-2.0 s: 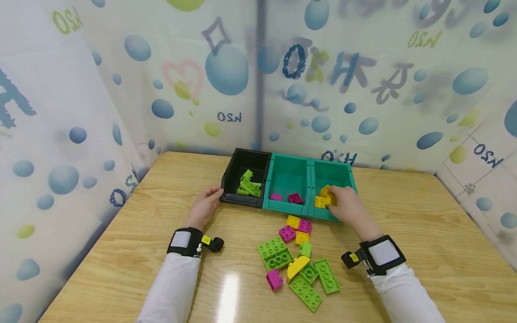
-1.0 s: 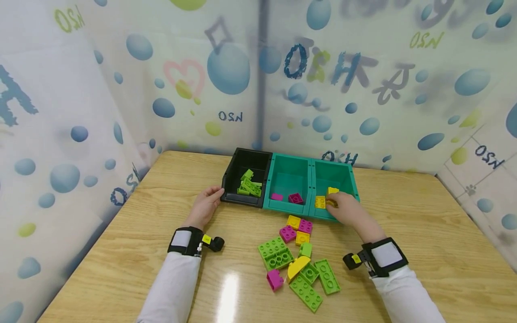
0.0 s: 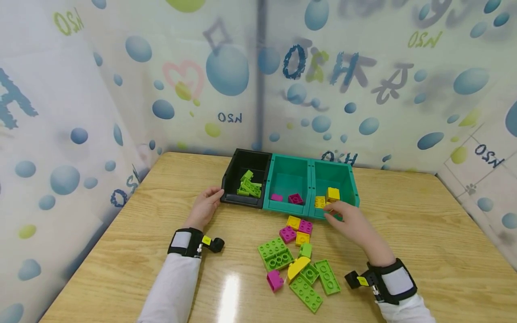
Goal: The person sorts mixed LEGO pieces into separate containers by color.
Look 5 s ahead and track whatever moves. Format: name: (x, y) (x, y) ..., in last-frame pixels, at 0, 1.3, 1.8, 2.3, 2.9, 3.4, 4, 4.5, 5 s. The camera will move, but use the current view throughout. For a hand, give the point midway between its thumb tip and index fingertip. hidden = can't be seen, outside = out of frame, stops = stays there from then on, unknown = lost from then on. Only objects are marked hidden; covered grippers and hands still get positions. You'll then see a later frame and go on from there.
long green plate: (327, 276) (327, 276) (328, 278) (331, 276) (326, 266) (321, 242) (307, 225) (290, 197) (265, 189)
right hand: (320, 213) (309, 262) (312, 276) (317, 274) (315, 269) (311, 245) (306, 228) (288, 200) (265, 189)

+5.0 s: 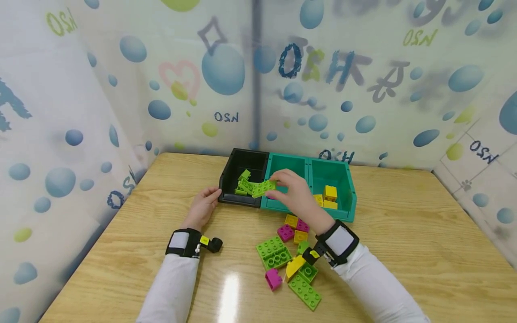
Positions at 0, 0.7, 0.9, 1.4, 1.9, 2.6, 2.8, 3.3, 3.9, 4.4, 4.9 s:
long green plate: (263, 188) (250, 186) (249, 187) (245, 187) (245, 184) stops
right hand: (262, 189) (250, 187) (250, 189) (250, 196) (248, 197) (248, 203) (250, 200) (263, 200) (280, 216) (294, 220) (296, 227)

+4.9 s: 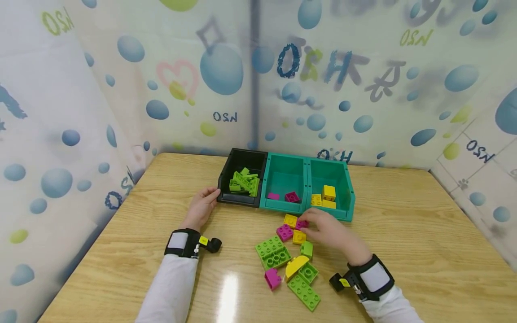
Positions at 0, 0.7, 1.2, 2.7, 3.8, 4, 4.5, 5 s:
magenta square brick: (302, 224) (309, 224) (311, 227) (313, 230) (313, 227) (310, 220) (293, 199) (285, 194)
right hand: (295, 227) (298, 228) (302, 230) (306, 231) (302, 230) (299, 223) (284, 202) (277, 195)

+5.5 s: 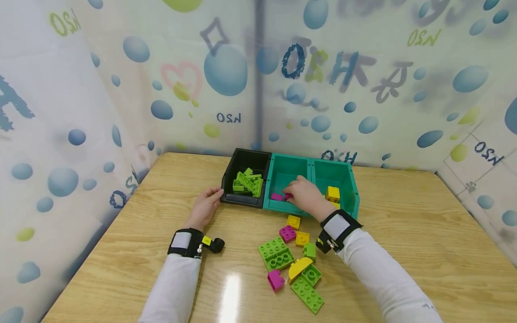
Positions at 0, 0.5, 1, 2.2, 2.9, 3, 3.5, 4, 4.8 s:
long curved yellow brick: (300, 267) (300, 267) (300, 267) (300, 267) (300, 267) (300, 267) (297, 266) (297, 264) (303, 252)
right hand: (280, 198) (280, 195) (284, 192) (293, 233) (290, 266) (290, 267) (287, 267) (289, 267) (296, 253)

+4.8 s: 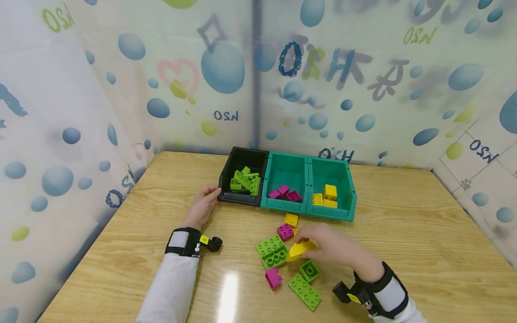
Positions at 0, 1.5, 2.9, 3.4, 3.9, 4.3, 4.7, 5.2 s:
long curved yellow brick: (301, 249) (327, 184) (322, 186) stops
right hand: (293, 251) (325, 184) (318, 187) (317, 188) (315, 189) (317, 187) (320, 185) (322, 192)

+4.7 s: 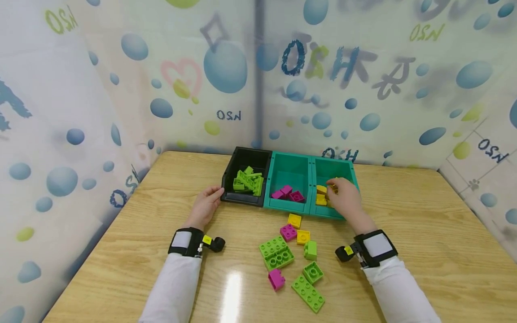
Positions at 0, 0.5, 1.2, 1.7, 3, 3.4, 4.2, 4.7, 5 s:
small green brick: (310, 250) (310, 250) (310, 250) (310, 250) (310, 248) (310, 246) (314, 232) (303, 216) (288, 207)
right hand: (323, 185) (325, 192) (323, 199) (307, 219) (301, 252) (301, 249) (304, 233) (294, 218) (281, 208)

